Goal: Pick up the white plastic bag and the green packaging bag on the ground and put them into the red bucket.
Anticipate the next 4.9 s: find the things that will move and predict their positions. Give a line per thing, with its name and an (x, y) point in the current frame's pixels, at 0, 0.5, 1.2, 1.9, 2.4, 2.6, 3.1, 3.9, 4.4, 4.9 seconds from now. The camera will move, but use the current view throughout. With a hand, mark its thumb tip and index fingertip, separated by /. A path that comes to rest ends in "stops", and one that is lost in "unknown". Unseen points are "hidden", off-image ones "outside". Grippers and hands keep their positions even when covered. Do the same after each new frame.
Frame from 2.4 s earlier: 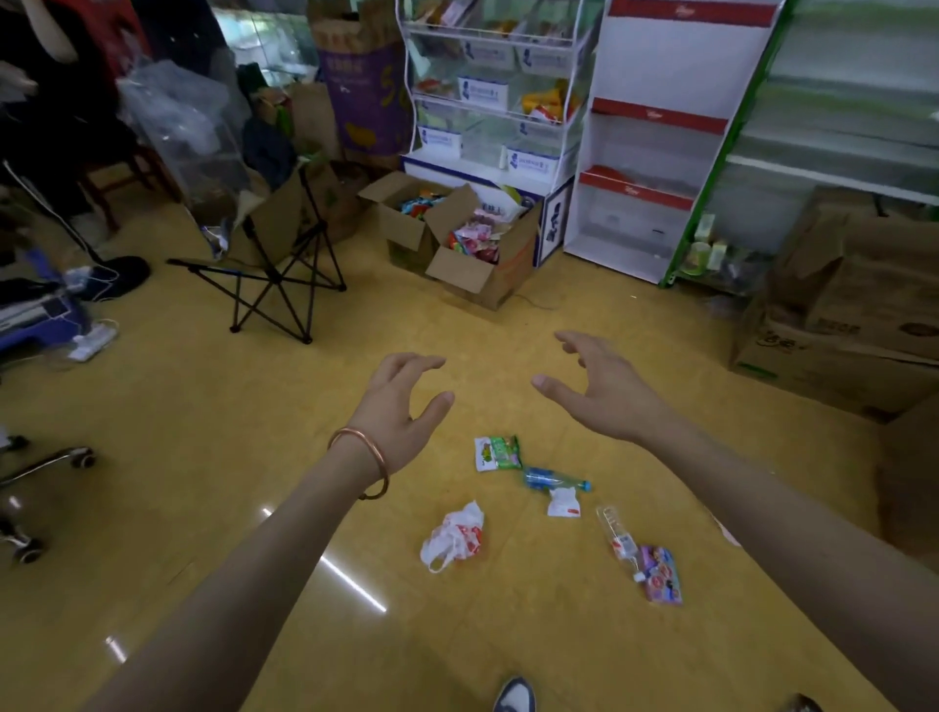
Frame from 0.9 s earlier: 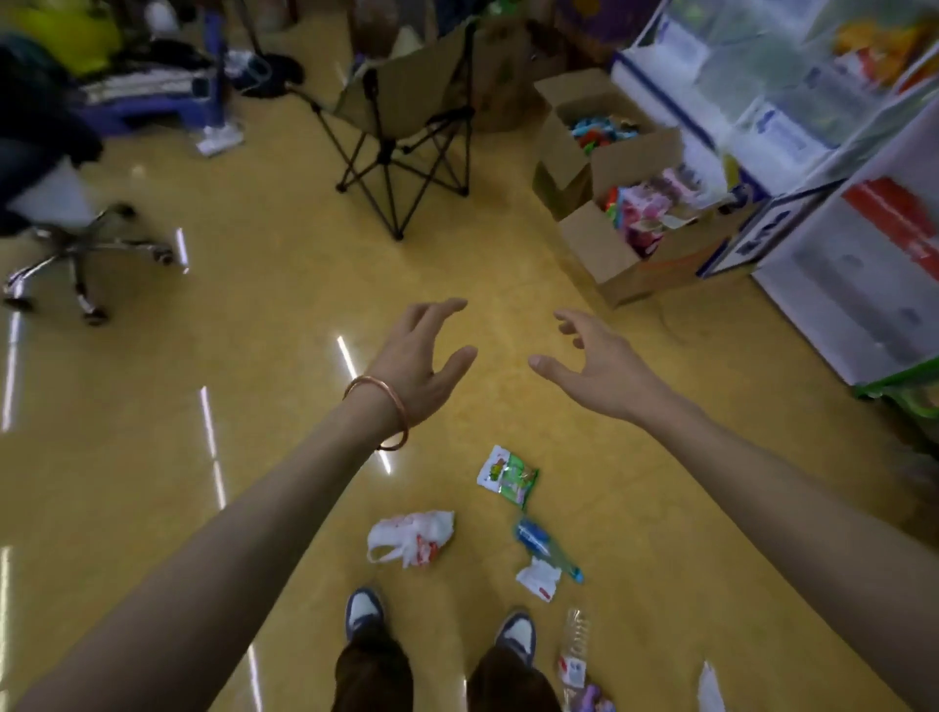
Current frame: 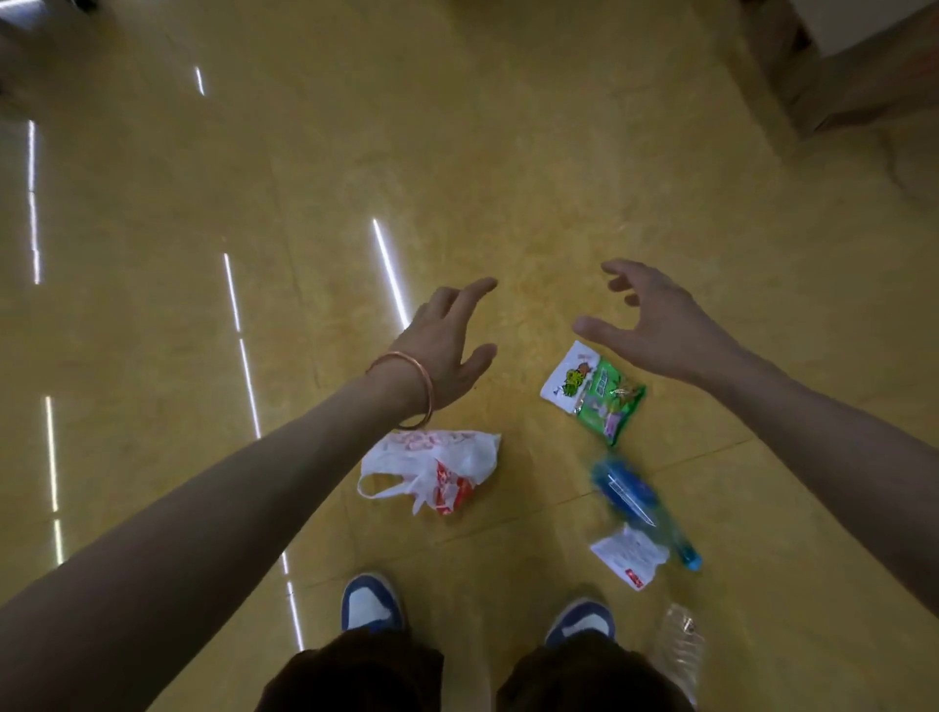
white plastic bag with red print: (437, 465) (437, 465) (449, 473) (454, 443) (447, 403) (430, 385) hidden hidden hidden hidden
green and white snack bag: (593, 392) (593, 392) (572, 402) (538, 398) (537, 377) (560, 352) hidden hidden hidden hidden
left hand: (494, 343)/(492, 275) (479, 446)/(494, 375) (446, 476)/(464, 440) (452, 440)/(459, 413) (452, 396)/(442, 367) (433, 379)/(424, 353) unknown
right hand: (573, 320)/(603, 260) (527, 378)/(540, 331) (563, 438)/(584, 366) (530, 420)/(548, 363) (519, 396)/(546, 339) (535, 381)/(572, 303) unknown

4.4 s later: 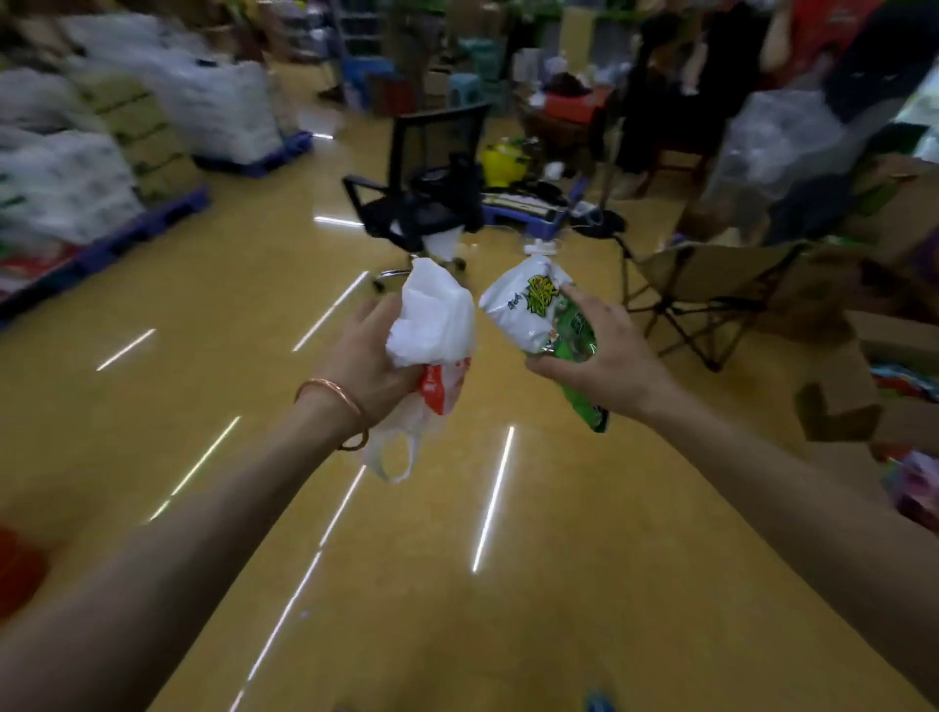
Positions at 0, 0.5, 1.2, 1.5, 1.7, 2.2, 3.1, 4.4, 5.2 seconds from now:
white plastic bag with red print: (430, 352) outside outside outside outside outside outside outside outside
green and white snack bag: (549, 320) (113, 370) outside outside outside outside outside outside outside
left hand: (428, 355)/(418, 323) outside outside outside outside outside outside outside outside
right hand: (526, 359)/(561, 278) (146, 413)/(175, 307) outside outside outside outside outside outside outside

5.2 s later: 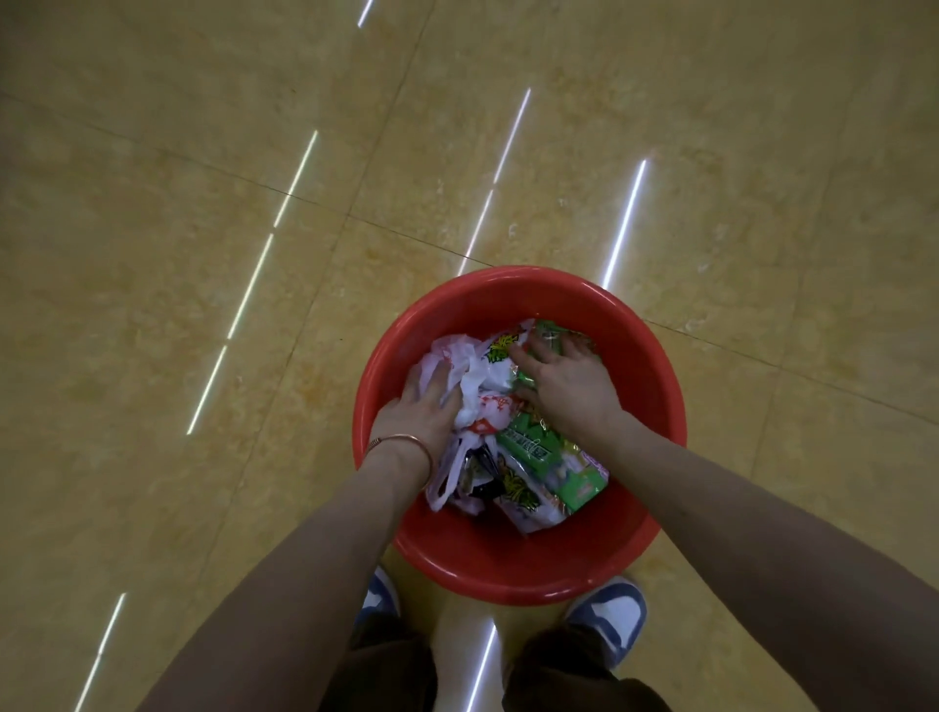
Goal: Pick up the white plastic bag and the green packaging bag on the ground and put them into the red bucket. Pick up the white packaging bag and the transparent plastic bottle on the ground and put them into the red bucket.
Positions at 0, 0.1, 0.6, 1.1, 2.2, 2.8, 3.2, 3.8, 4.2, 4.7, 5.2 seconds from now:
white plastic bag with red print: (469, 391) (470, 388) (474, 390) (588, 406) hidden hidden hidden hidden hidden hidden hidden
green and white snack bag: (525, 352) (522, 347) (520, 348) (719, 338) hidden hidden hidden hidden hidden hidden hidden
left hand: (438, 413)/(463, 370) (443, 414)/(459, 374) (447, 410)/(455, 362) (679, 416)/(638, 216) unknown
right hand: (510, 379)/(510, 335) (508, 376)/(505, 333) (503, 397)/(505, 334) (920, 357)/(900, 196) unknown

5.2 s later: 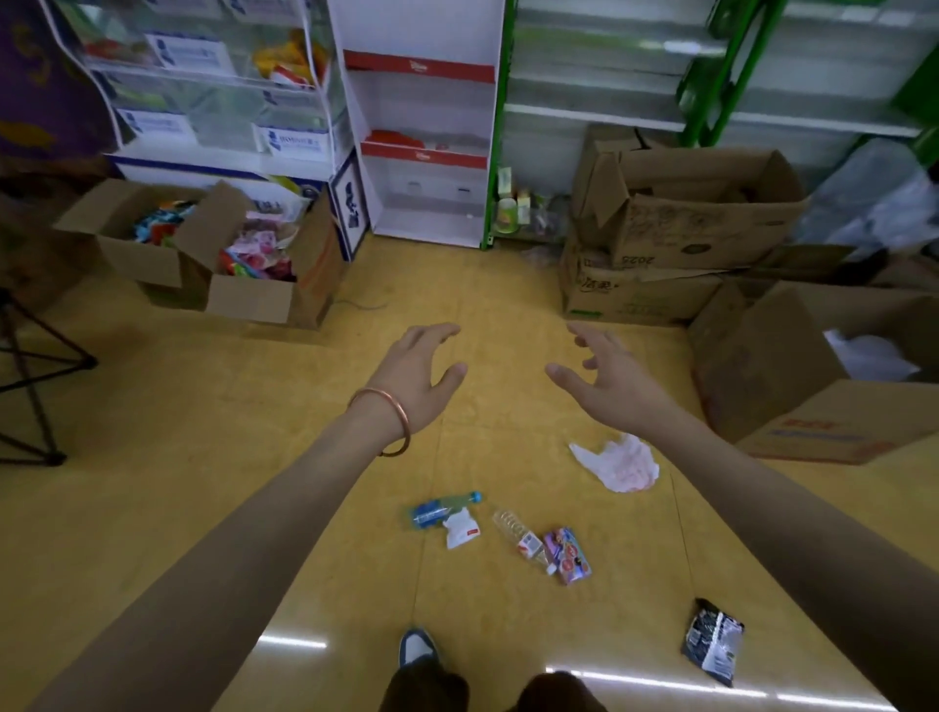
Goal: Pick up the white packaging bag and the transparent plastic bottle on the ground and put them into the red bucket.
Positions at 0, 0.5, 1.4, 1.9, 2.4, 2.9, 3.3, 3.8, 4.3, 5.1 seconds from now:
small white packet with red label: (461, 529) (461, 529) (461, 529) (465, 543) (466, 504) (445, 360) (425, 282) (151, 626) hidden hidden
transparent plastic bottle: (524, 539) (524, 539) (524, 539) (516, 532) (531, 505) (539, 364) (526, 234) (304, 413) hidden hidden
left hand: (462, 360)/(458, 321) (469, 414)/(466, 383) (467, 525)/(474, 500) (455, 539)/(467, 527) (463, 500)/(459, 478) (440, 352)/(434, 319) (415, 265)/(391, 228) (105, 638)/(27, 614) unknown
right hand: (548, 361)/(569, 316) (522, 406)/(534, 368) (495, 516)/(505, 488) (506, 535)/(521, 514) (518, 504)/(534, 485) (520, 368)/(539, 333) (506, 245)/(512, 178) (257, 448)/(198, 306) unknown

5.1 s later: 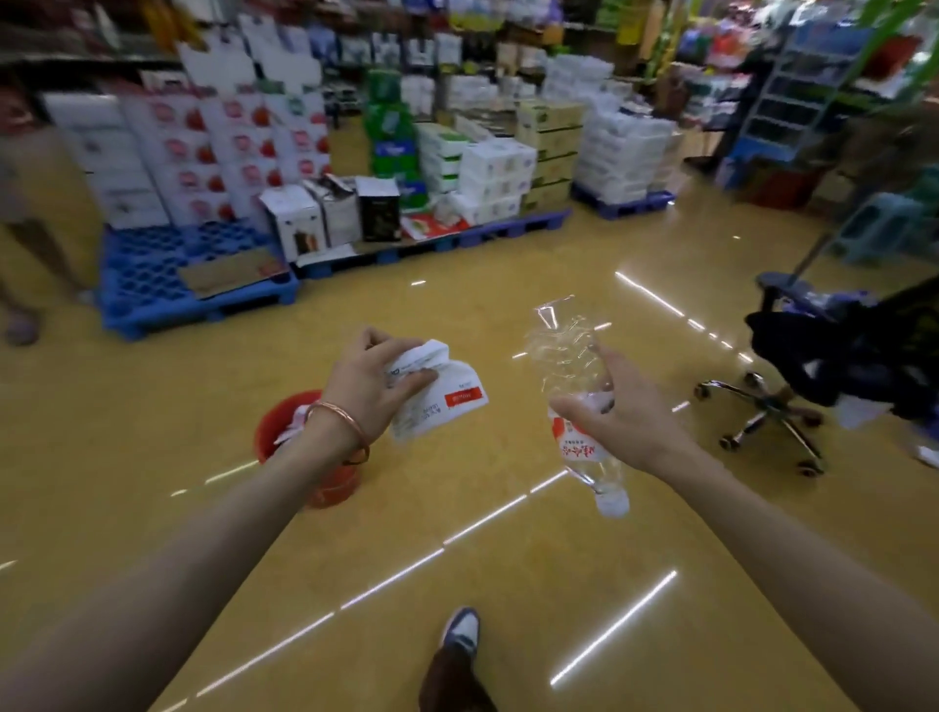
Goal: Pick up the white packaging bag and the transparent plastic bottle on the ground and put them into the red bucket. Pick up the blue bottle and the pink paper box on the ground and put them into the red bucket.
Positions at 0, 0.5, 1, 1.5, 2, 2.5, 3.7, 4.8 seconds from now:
small white packet with red label: (437, 391) (316, 268) (244, 260) (231, 267) (258, 360) (281, 429) (286, 447) (212, 286)
transparent plastic bottle: (580, 405) (411, 258) (317, 243) (282, 252) (298, 338) (298, 423) (306, 441) (231, 285)
left hand: (431, 367)/(425, 337) (305, 257)/(293, 240) (230, 249)/(219, 236) (224, 266)/(229, 257) (243, 356)/(240, 350) (272, 424)/(274, 412) (280, 439)/(274, 434) (339, 215)/(350, 216)
right hand: (550, 398)/(587, 336) (393, 258)/(410, 228) (298, 238)/(316, 213) (275, 258)/(297, 241) (285, 342)/(308, 335) (286, 424)/(299, 409) (318, 448)/(316, 413) (370, 234)/(401, 229)

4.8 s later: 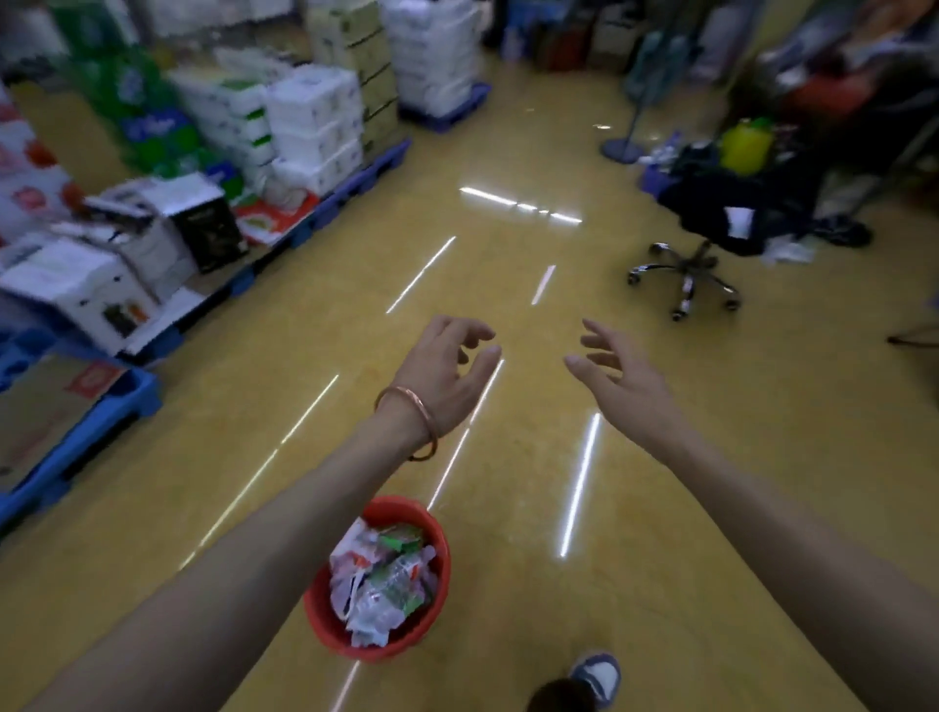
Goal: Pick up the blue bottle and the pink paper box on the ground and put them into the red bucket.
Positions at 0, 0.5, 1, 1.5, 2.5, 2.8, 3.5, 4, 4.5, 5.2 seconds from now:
left hand: (496, 345)/(493, 333) outside unknown
right hand: (566, 353)/(580, 315) outside unknown

